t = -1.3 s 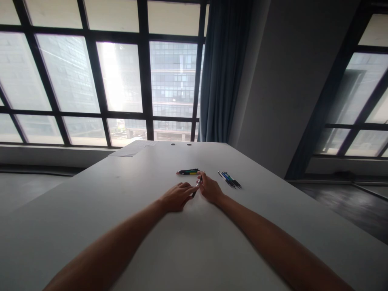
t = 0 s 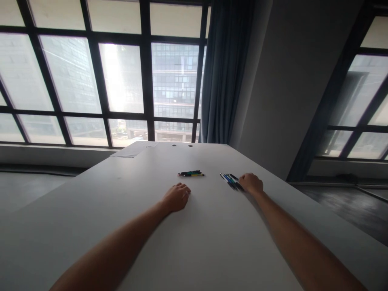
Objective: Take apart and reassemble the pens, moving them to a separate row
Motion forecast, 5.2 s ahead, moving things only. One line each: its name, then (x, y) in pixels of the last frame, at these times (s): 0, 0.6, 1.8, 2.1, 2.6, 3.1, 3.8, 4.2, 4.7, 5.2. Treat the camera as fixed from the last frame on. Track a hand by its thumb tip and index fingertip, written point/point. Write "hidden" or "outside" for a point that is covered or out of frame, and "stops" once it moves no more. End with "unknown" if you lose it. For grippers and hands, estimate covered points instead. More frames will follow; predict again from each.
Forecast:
green pen with black grip: (190, 173) (190, 173) (182, 181) (181, 182) (183, 177) (187, 181) (186, 179) (179, 186) (177, 189) (177, 190)
left hand: (188, 194)/(191, 194) (187, 196)/(190, 196) (184, 182)/(184, 182) (180, 176)/(182, 182) (181, 180)/(182, 177) (182, 183)/(183, 180) (177, 177)/(175, 171) (188, 190)/(190, 187) (185, 190)/(187, 190) (184, 191)/(187, 190)
right hand: (241, 178)/(242, 180) (197, 174)/(194, 170) (190, 187)/(188, 185) (186, 194)/(181, 188) (194, 182)/(195, 171) (198, 182)/(196, 182) (195, 184)/(194, 184) (190, 186)/(189, 187) (191, 188)/(192, 194) (189, 191)/(189, 192)

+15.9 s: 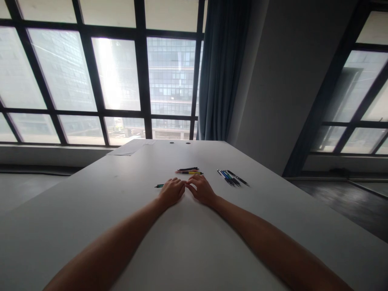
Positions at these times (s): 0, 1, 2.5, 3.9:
green pen with black grip: (169, 185) (166, 184) (172, 187) (182, 181)
left hand: (185, 186)/(187, 185) (182, 181)/(182, 184) (183, 185)/(186, 175) (176, 183)/(179, 172)
right hand: (187, 185)/(187, 186) (200, 177)/(198, 178) (198, 181)/(197, 179) (192, 187)/(193, 187)

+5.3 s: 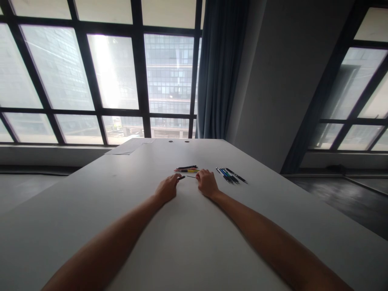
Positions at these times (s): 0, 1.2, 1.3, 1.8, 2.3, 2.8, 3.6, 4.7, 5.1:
right hand: (198, 176)/(197, 178) (201, 177)/(201, 175) (201, 177)/(201, 178) (193, 178)/(191, 180) (190, 180)/(190, 182) (191, 175)/(191, 170) (190, 181)/(189, 181) (189, 181)/(187, 182) (187, 184)/(187, 181)

